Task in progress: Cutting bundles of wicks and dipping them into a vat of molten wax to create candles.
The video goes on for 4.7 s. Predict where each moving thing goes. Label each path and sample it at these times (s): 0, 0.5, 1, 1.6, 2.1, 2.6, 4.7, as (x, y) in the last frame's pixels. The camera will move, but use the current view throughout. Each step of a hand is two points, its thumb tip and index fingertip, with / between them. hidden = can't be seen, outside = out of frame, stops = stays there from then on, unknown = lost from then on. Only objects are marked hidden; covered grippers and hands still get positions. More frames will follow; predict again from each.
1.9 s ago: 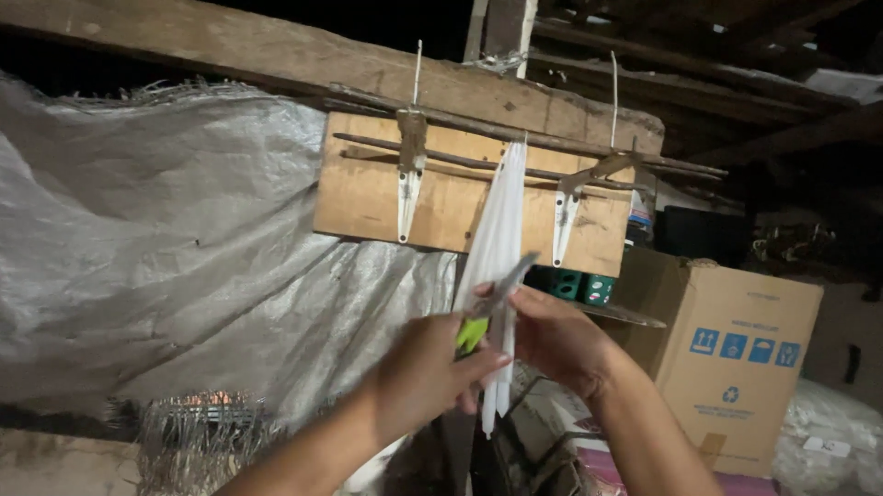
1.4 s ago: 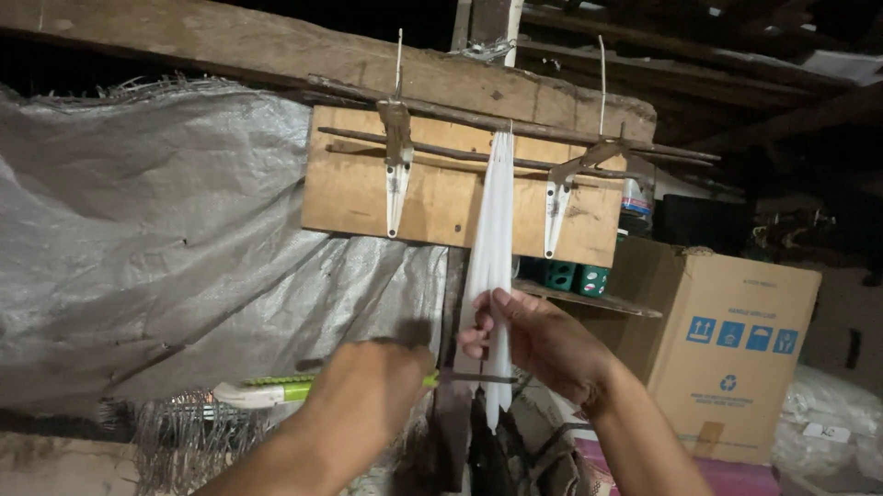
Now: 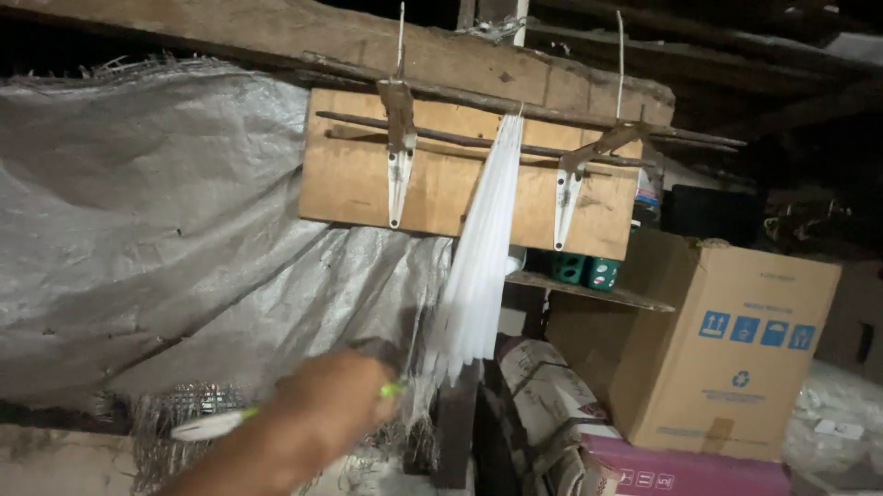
green and white utility knife: (338, 405) (437, 348) (451, 297) (427, 286) (454, 345) (367, 401) (241, 464)
bundle of white taper candles: (481, 255) (481, 255) (489, 256) (491, 266) (487, 260) (501, 263) (494, 253)
left hand: (397, 405)/(376, 416) (473, 349)/(461, 372) (483, 302)/(463, 324) (463, 314)/(431, 296) (498, 373)/(474, 315) (435, 410)/(401, 427) (331, 475)/(285, 478)

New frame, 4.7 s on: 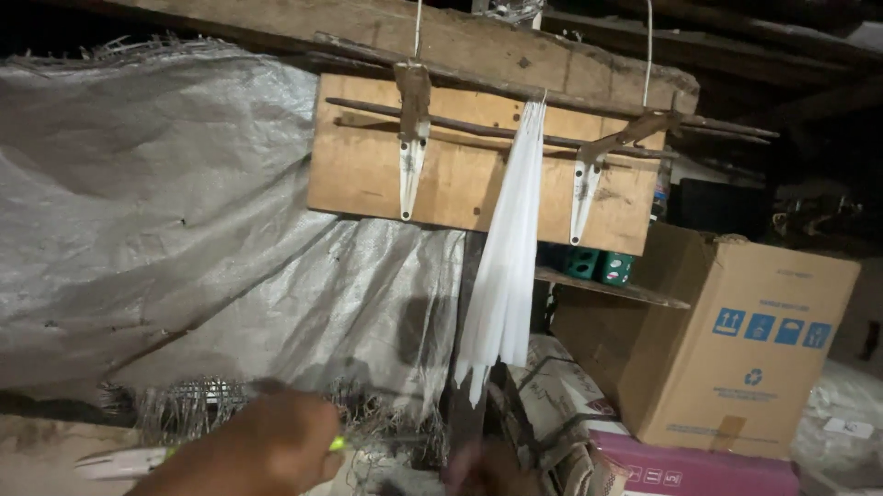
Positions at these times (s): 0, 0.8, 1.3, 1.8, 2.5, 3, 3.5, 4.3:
green and white utility knife: (262, 452) (395, 393) (419, 407) (401, 398) (374, 385) (494, 259) (475, 265) (460, 288)
left hand: (350, 464)/(305, 467) (449, 398)/(443, 417) (461, 420)/(444, 397) outside (454, 380)/(439, 370) (525, 278)/(495, 267) (519, 282)/(491, 264) (504, 328)/(477, 295)
right hand: (479, 447)/(455, 474) (513, 390)/(495, 397) unknown

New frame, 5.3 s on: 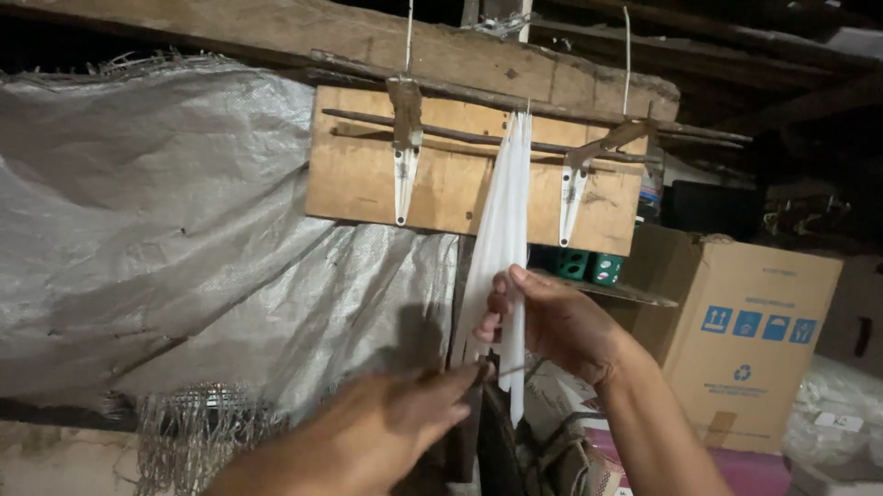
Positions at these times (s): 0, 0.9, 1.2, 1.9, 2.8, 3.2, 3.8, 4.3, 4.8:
green and white utility knife: (421, 400) (422, 406) (378, 380) (372, 382) (334, 398) (334, 405) (453, 302) (415, 301) (408, 389)
left hand: (465, 408)/(450, 323) (473, 413)/(438, 410) (416, 386)/(408, 393) (402, 380)/(401, 394) (377, 402)/(380, 387) (386, 407)/(370, 402) (478, 311)/(465, 321) (447, 322)/(441, 300) (460, 393)/(421, 416)
right hand: (511, 272)/(501, 298) (511, 275)/(494, 302) (509, 284)/(495, 308) (506, 384)/(488, 419) unknown

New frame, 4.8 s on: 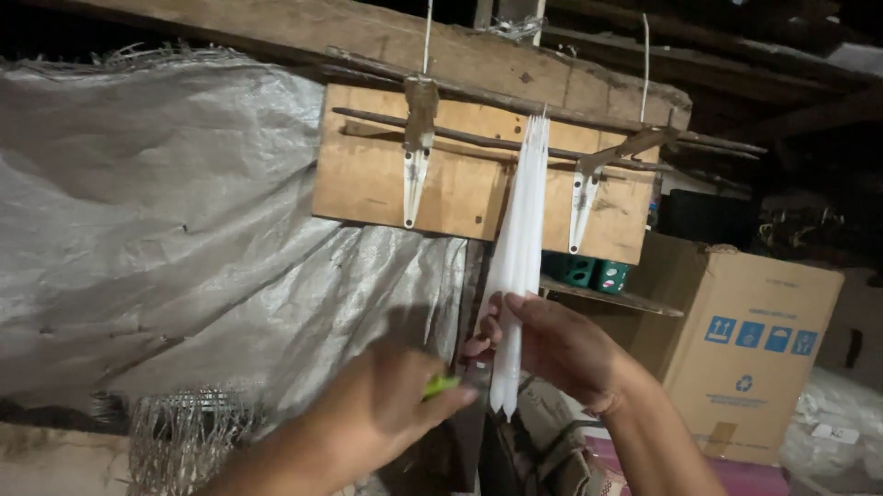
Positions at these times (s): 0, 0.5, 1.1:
green and white utility knife: (421, 391) (372, 382) (410, 380)
left hand: (474, 397)/(434, 419) (402, 381)/(406, 390) (446, 380)/(440, 403)
right hand: (504, 300)/(496, 328) (527, 314)/(482, 343) (502, 392)/(484, 423)

